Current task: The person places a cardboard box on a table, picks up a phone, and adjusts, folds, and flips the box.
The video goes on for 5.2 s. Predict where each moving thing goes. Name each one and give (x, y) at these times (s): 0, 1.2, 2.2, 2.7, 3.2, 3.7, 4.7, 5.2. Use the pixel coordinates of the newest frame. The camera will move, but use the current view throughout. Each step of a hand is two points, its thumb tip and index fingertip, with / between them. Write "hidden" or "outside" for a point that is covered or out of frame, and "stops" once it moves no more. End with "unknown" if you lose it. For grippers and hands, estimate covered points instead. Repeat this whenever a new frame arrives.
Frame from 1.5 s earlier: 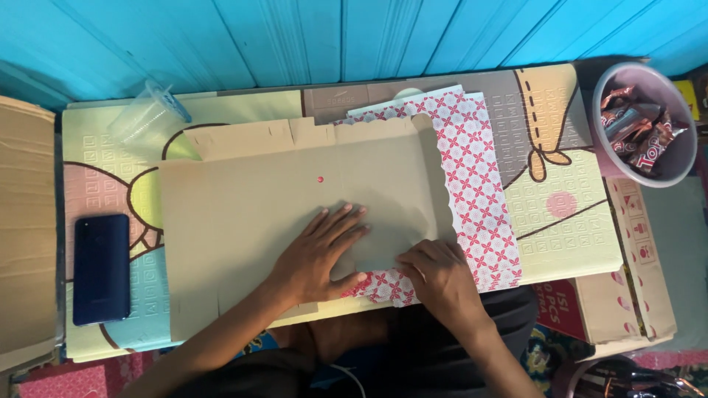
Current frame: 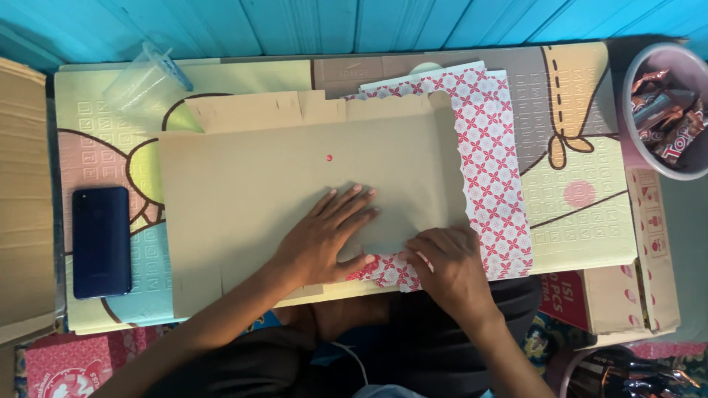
right hand: (402, 254)/(406, 248) (374, 253)/(369, 253) (412, 250)/(411, 244) (430, 247)/(431, 239) (428, 245)/(430, 242) (401, 252)/(404, 250) (365, 255)/(365, 258) (372, 252)/(375, 255)

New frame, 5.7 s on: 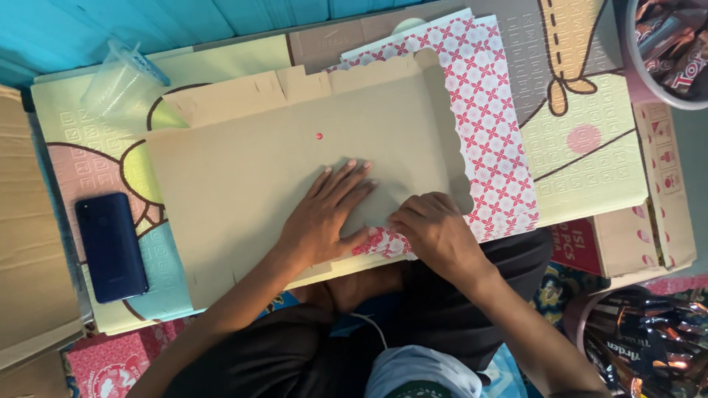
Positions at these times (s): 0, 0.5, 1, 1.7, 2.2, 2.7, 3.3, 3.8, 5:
right hand: (389, 224)/(395, 224) (405, 217)/(410, 216) (425, 212)/(429, 209) (440, 209)/(440, 205) (421, 216)/(426, 211) (401, 223)/(407, 219) (385, 229)/(387, 227) (391, 234)/(388, 225) (413, 211)/(415, 208)

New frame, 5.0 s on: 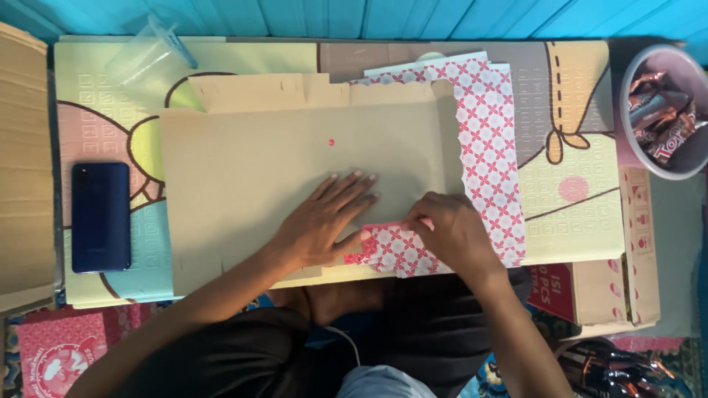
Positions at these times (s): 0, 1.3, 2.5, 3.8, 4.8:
flat cardboard box blank with red patterned side: (315, 180) (311, 181) (306, 180) (304, 180) (300, 180)
left hand: (370, 238)/(377, 200) (360, 226)/(369, 201) (360, 232)/(370, 201) (355, 232)/(367, 202) (351, 220)/(360, 185)
right hand: (408, 226)/(410, 223) (355, 235)/(376, 222) (384, 230)/(410, 212) (411, 226)/(436, 207) (361, 272)/(389, 226)

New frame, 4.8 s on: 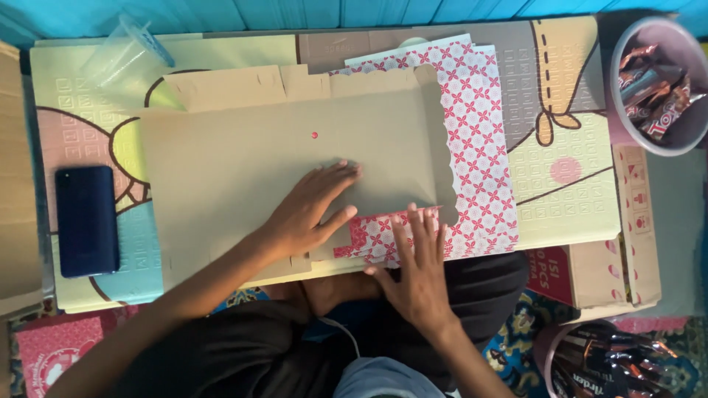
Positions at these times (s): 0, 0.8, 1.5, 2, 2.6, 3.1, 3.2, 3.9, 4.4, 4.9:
flat cardboard box blank with red patterned side: (301, 174) (306, 170) (298, 170) (305, 169) (303, 174) (302, 172) (302, 171) (307, 168) (312, 170) (317, 174)
left hand: (355, 212)/(362, 176) (367, 203)/(367, 138) (374, 191)/(379, 132) (392, 192)/(414, 133) (418, 199)/(415, 132) (421, 199)/(414, 132) (428, 201)/(415, 129) (420, 201)/(418, 127) (369, 202)/(372, 133) (373, 206)/(371, 136)
right hand: (368, 263)/(393, 215) (343, 255)/(367, 201) (345, 274)/(369, 218) (353, 261)/(374, 207) (387, 257)/(416, 207) (385, 252)/(418, 203) (389, 261)/(419, 214) (391, 262)/(423, 218) (370, 275)/(399, 221) (359, 280)/(395, 227)

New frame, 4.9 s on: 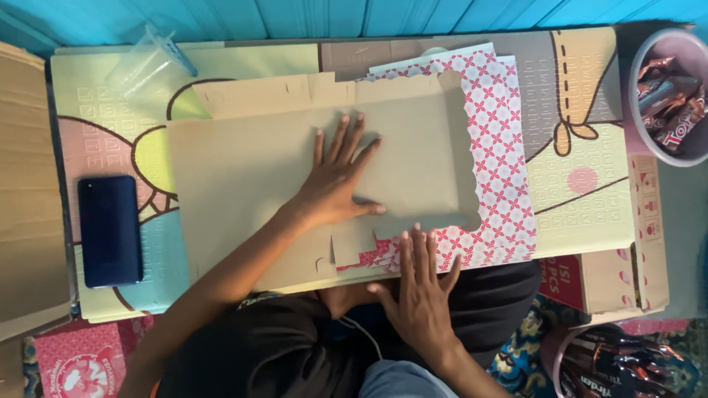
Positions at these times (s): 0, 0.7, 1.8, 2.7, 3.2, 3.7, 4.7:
flat cardboard box blank with red patterned side: (324, 179) (323, 180) (322, 181) (376, 190) (468, 207) (605, 232) (411, 220)
left hand: (380, 212)/(379, 142) (379, 202)/(380, 139) (375, 198)/(378, 139) (381, 265)/(394, 242) (402, 359)/(419, 355) outside (342, 176)/(340, 142)
right hand: (366, 287)/(403, 234) (361, 257)/(392, 208) (360, 260)/(391, 208) (463, 204)/(472, 206) unknown

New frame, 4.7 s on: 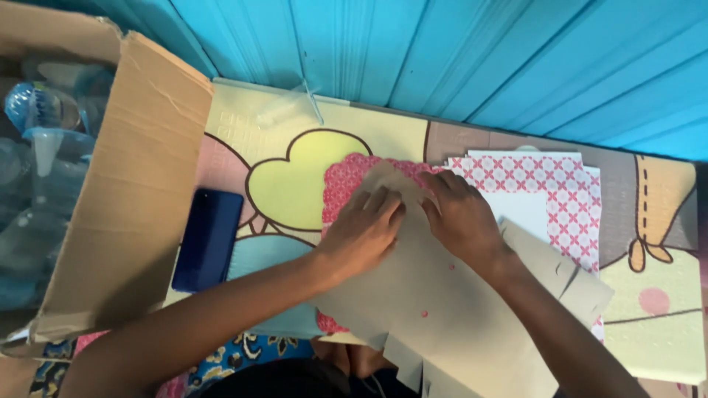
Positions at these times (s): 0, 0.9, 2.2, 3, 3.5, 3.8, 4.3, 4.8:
flat cardboard box blank with red patterned side: (448, 296) (451, 292) (442, 287) (433, 283) (431, 284) (430, 283) (437, 288) (440, 285)
left hand: (392, 239)/(399, 210) (398, 238)/(408, 206) (403, 239)/(407, 211) (418, 247)/(409, 218) (417, 249)/(413, 221) (420, 253)/(417, 223) (415, 256)/(425, 222) (414, 257)/(415, 215)
right hand: (425, 201)/(422, 179) (419, 211)/(412, 202) (428, 212)/(422, 210) (439, 201)/(431, 198) (426, 217)/(416, 212) (429, 217)/(420, 207) (431, 227)/(425, 216) (423, 246)/(436, 216)

